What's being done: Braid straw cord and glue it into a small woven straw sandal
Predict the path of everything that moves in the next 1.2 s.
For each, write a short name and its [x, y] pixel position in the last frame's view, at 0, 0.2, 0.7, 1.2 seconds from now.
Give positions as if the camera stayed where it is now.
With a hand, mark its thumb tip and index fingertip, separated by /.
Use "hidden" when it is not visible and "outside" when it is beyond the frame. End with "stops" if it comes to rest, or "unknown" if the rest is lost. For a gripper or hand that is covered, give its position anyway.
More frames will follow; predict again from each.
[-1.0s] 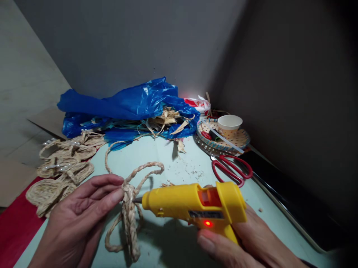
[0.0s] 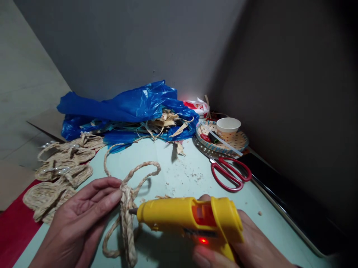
yellow hot glue gun: [191, 217] [196, 209] [197, 209] [198, 212]
left hand: [123, 195]/[113, 181] [126, 199]/[117, 187] [133, 201]/[118, 189] [131, 199]/[118, 186]
right hand: [187, 243]/[165, 203] [188, 236]/[164, 201] [191, 232]/[169, 201] [188, 240]/[169, 204]

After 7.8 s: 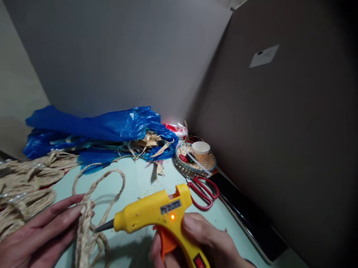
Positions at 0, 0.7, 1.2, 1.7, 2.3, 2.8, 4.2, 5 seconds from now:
yellow hot glue gun: [163, 214] [167, 223] [163, 195] [158, 202] [173, 232] [187, 225] stops
coiled straw sandal sole with braided cord: hidden hidden [91, 248] [98, 252] [111, 245] outside outside outside
right hand: [185, 215]/[156, 244] outside/[148, 267] [168, 213]/[160, 219] [171, 225]/[156, 220] [182, 239]/[179, 239] [166, 220]/[163, 204] [145, 234]/[135, 252] [139, 248]/[127, 244]

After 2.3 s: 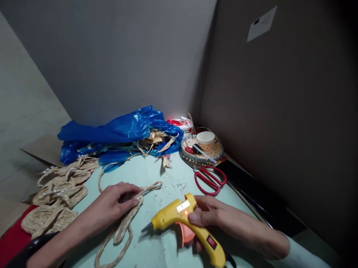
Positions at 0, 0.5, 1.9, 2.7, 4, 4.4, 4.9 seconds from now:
yellow hot glue gun: [180, 213] [190, 206] [190, 206] [190, 206] [190, 206] [190, 206] hidden
coiled straw sandal sole with braided cord: [127, 220] [123, 243] [129, 228] [134, 230] [138, 222] [136, 216] [136, 221]
left hand: [141, 198]/[142, 196] [127, 206]/[129, 194] [134, 209]/[130, 204] [135, 206]/[131, 199] [130, 210]/[125, 202] [132, 207]/[128, 198] [139, 227]/[143, 206]
right hand: [186, 217]/[186, 219] [166, 200]/[164, 188] [151, 211]/[145, 225] [149, 223]/[140, 220] [151, 222]/[144, 226] [141, 228]/[140, 217] [150, 230]/[143, 215]

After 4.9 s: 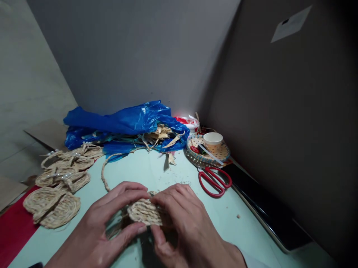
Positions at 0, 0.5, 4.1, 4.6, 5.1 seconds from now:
coiled straw sandal sole with braided cord: [148, 213] [150, 217] hidden hidden [110, 194]
left hand: [144, 220]/[150, 199] [139, 226]/[148, 206] unknown
right hand: [156, 224]/[149, 207] [154, 231]/[147, 212] [189, 181]/[178, 168] [226, 166]/[226, 161] [210, 160]/[212, 153]

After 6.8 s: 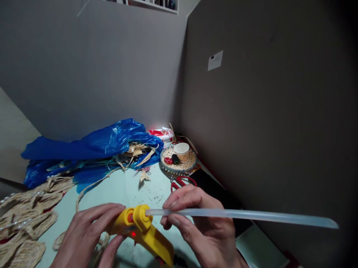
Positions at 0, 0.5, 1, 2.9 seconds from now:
yellow hot glue gun: hidden hidden [141, 231] [163, 197]
translucent glue stick: [241, 215] [211, 225] [200, 204] [182, 211]
right hand: [170, 219]/[172, 216] [165, 222]/[170, 234] [156, 215]/[170, 231] [161, 204]/[159, 218]

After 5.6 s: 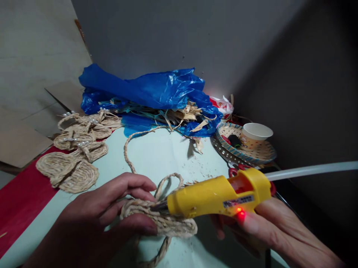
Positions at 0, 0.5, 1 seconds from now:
translucent glue stick: hidden [324, 170] [331, 169]
left hand: [154, 216]/[146, 189] [160, 214]/[148, 188] [154, 205]/[143, 183]

